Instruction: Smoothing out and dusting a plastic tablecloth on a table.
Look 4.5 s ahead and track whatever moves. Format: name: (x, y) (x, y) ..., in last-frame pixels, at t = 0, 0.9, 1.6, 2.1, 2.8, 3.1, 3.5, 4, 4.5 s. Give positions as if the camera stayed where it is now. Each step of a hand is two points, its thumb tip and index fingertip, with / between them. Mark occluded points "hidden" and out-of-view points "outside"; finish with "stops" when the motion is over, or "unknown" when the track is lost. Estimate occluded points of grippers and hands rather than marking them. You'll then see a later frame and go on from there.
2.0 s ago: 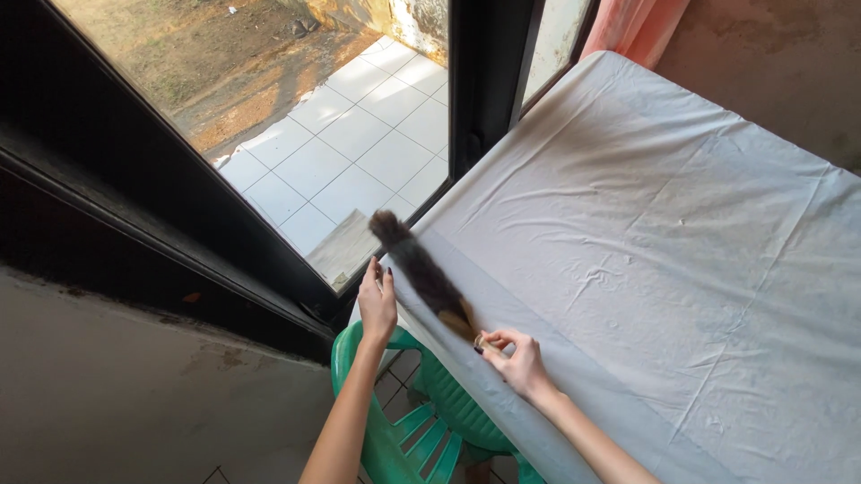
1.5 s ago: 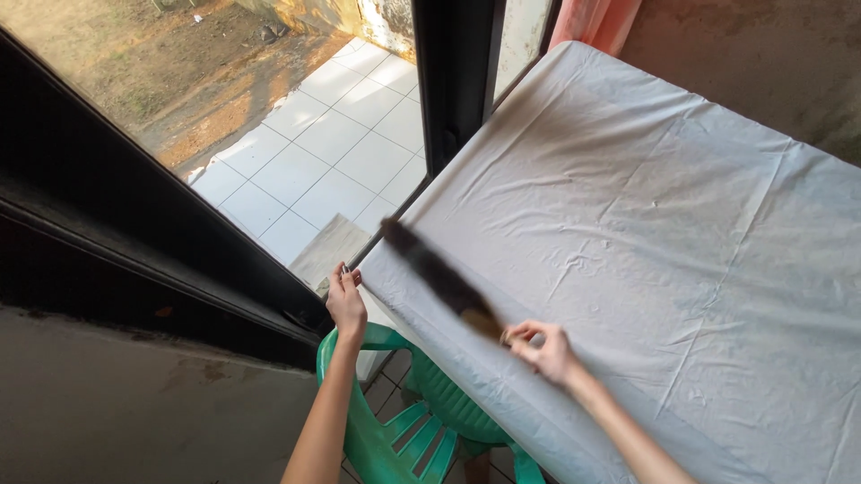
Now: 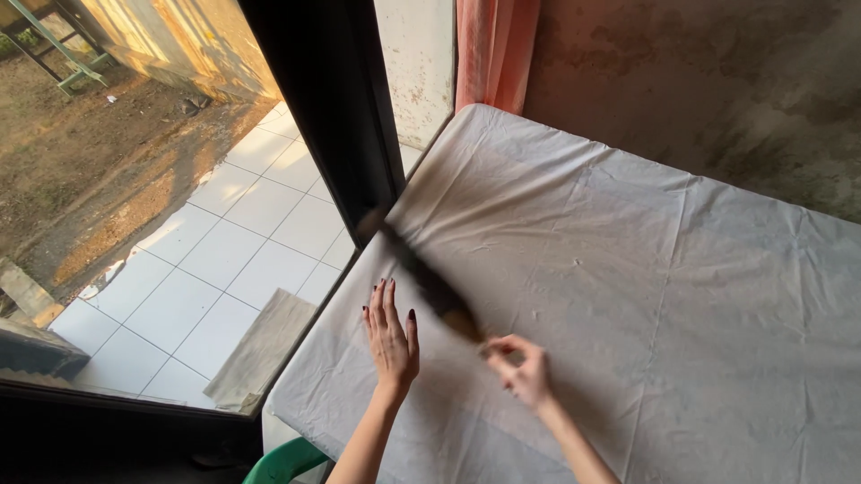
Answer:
dark feather duster: (429, 282) (431, 244) (454, 190) (545, 170) (446, 151) (501, 128) (511, 131) (430, 170) (574, 193)
left hand: (411, 313)/(388, 281) (437, 302)/(415, 271) (469, 271)/(451, 241) (474, 250)/(448, 222) (483, 246)/(456, 213) (481, 242)/(454, 211) (480, 240)/(453, 208) (476, 248)/(451, 215) (449, 281)/(430, 250)
right hand: (491, 356)/(488, 347) (483, 307)/(483, 296) (468, 251)/(472, 247) (541, 240)/(545, 231) (461, 204)/(463, 199) (506, 187)/(510, 181) (507, 185)/(508, 179) (474, 213)/(469, 203) (601, 258)/(601, 249)

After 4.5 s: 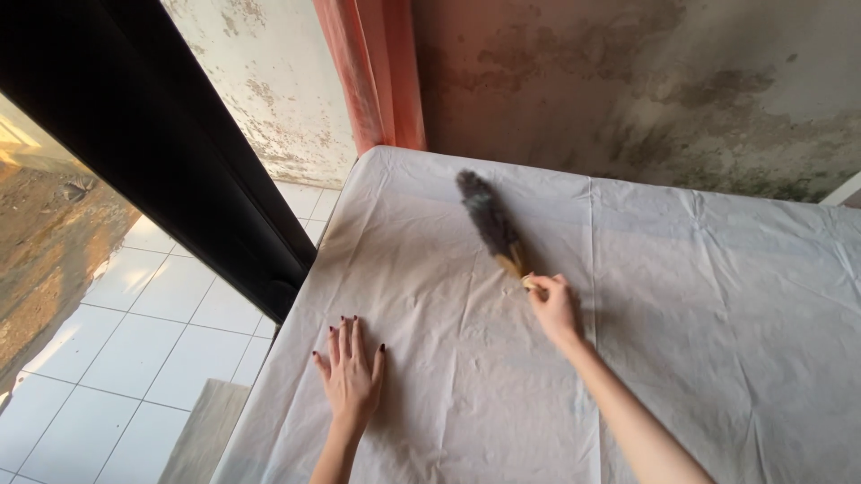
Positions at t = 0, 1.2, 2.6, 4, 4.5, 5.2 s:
dark feather duster: (494, 226) (588, 228) (697, 288) (522, 439) (760, 472) outside
left hand: (381, 350)/(353, 320) (513, 362)/(491, 326) (515, 388)/(491, 354) (488, 477)/(461, 434) (494, 483)/(470, 442) outside
right hand: (533, 289)/(531, 279) (617, 286)/(616, 281) (690, 364)/(689, 354) outside outside outside

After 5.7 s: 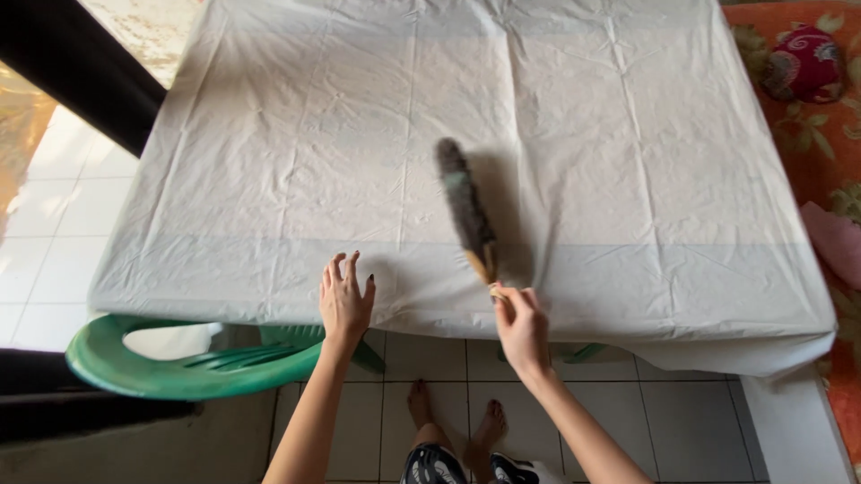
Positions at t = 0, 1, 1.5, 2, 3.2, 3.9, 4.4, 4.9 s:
dark feather duster: (465, 211) (304, 281) (288, 297) (353, 254) (583, 289) (819, 288) (720, 252) (794, 182)
green plastic chair: (209, 360) (225, 385) (215, 425) (418, 339) stops
left hand: (371, 281)/(354, 252) (352, 384)/(315, 389) (333, 391)/(306, 411) (314, 310)/(303, 297) (562, 357)/(556, 305) (596, 335)/(580, 291) (657, 267)/(638, 229) (657, 231)/(630, 198)
right hand: (497, 301)/(496, 290) (372, 350)/(367, 336) (364, 360)/(363, 352) (411, 345)/(408, 333) (625, 378)/(623, 365) (782, 376)/(782, 369) (756, 347)/(754, 336) (795, 280)/(796, 266)

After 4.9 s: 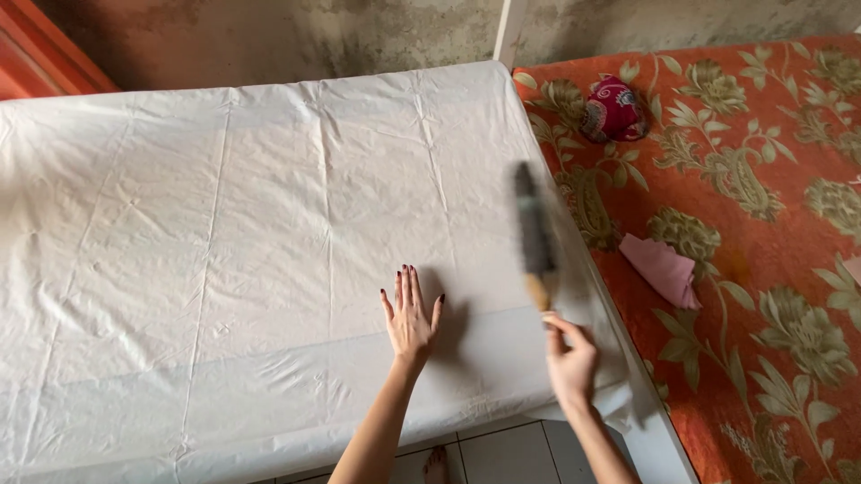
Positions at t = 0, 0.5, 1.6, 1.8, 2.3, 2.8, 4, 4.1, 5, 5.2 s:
dark feather duster: (534, 238) (506, 210) (480, 155) (518, 123) (422, 149) (498, 69) (409, 105) (405, 126) (372, 136) (359, 104)
left hand: (440, 297)/(409, 269) (450, 298)/(414, 266) (460, 263)/(429, 246) (461, 261)/(430, 244) (451, 213)/(419, 204) (461, 199)/(428, 191) (446, 178)/(413, 177) (446, 176)/(414, 178) (429, 169)/(397, 165) (424, 178)/(394, 178)
right hand: (550, 331)/(548, 317) (544, 280)/(542, 272) (533, 197)/(530, 195) (555, 171)/(552, 166) (483, 168)/(480, 167) (537, 102)/(536, 98) (472, 110)/(465, 111) (464, 121)/(456, 122) (426, 130)/(421, 133) (412, 104)/(408, 107)

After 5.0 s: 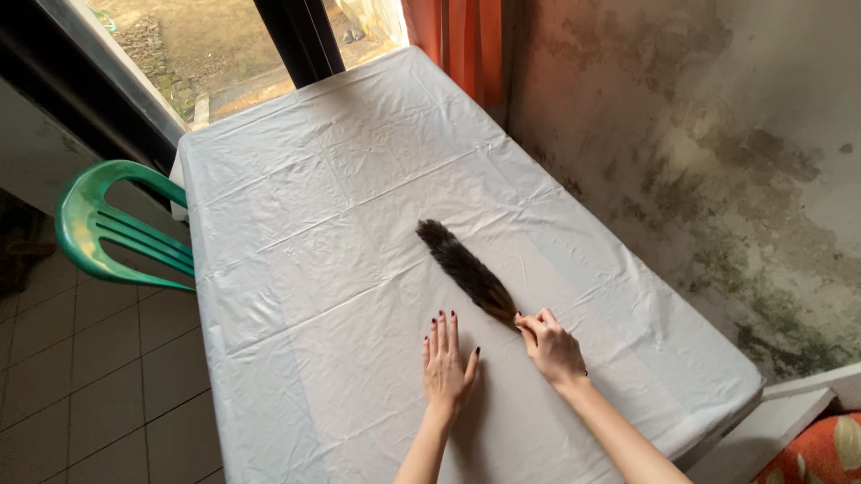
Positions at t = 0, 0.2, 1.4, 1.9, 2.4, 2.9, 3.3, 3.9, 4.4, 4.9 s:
dark feather duster: (468, 272) (509, 241) (533, 152) (455, 142) (487, 149) (532, 198) (530, 236) (641, 256) (638, 278) (512, 268)
left hand: (476, 351)/(449, 312) (467, 350)/(441, 316) (443, 256)/(413, 240) (443, 259)/(413, 242) (442, 257)/(409, 242) (424, 291)/(395, 276) (464, 311)/(440, 290) (492, 323)/(458, 300) (485, 328)/(449, 305) (435, 358)/(400, 338)
right hand: (518, 326)/(517, 321) (554, 294)/(553, 292) (556, 195)/(555, 194) (484, 173)/(484, 176) (519, 197)/(515, 195) (573, 249)/(570, 248) (581, 296)/(578, 295) (678, 329)/(677, 321) (690, 354)/(689, 345) (577, 325)/(572, 317)

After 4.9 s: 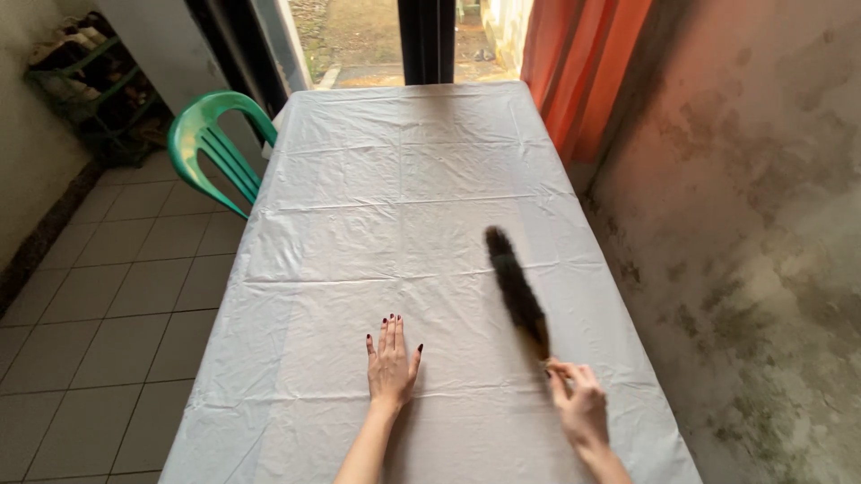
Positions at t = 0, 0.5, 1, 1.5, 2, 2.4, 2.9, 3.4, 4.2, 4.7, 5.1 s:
dark feather duster: (518, 296) (365, 354) (362, 282) (285, 298) (275, 300) (281, 334) (339, 322) (329, 398) (290, 381) (218, 392) outside
left hand: (419, 347)/(396, 317) (343, 361)/(318, 337) (267, 393)/(237, 367) (254, 397)/(222, 373) (258, 393)/(226, 366) (301, 390)/(275, 358) (343, 390)/(318, 356) (346, 411)/(318, 378) (265, 463)/(220, 434) (219, 471)/(170, 459) outside
right hand: (558, 373)/(557, 364) (437, 411)/(429, 397) (393, 340)/(392, 331) (339, 347)/(338, 340) (319, 357)/(318, 349) (345, 384)/(343, 374) (385, 378)/(384, 369) (407, 443)/(403, 435) (376, 421)/(369, 412) (294, 422)/(292, 418) outside/(284, 481)

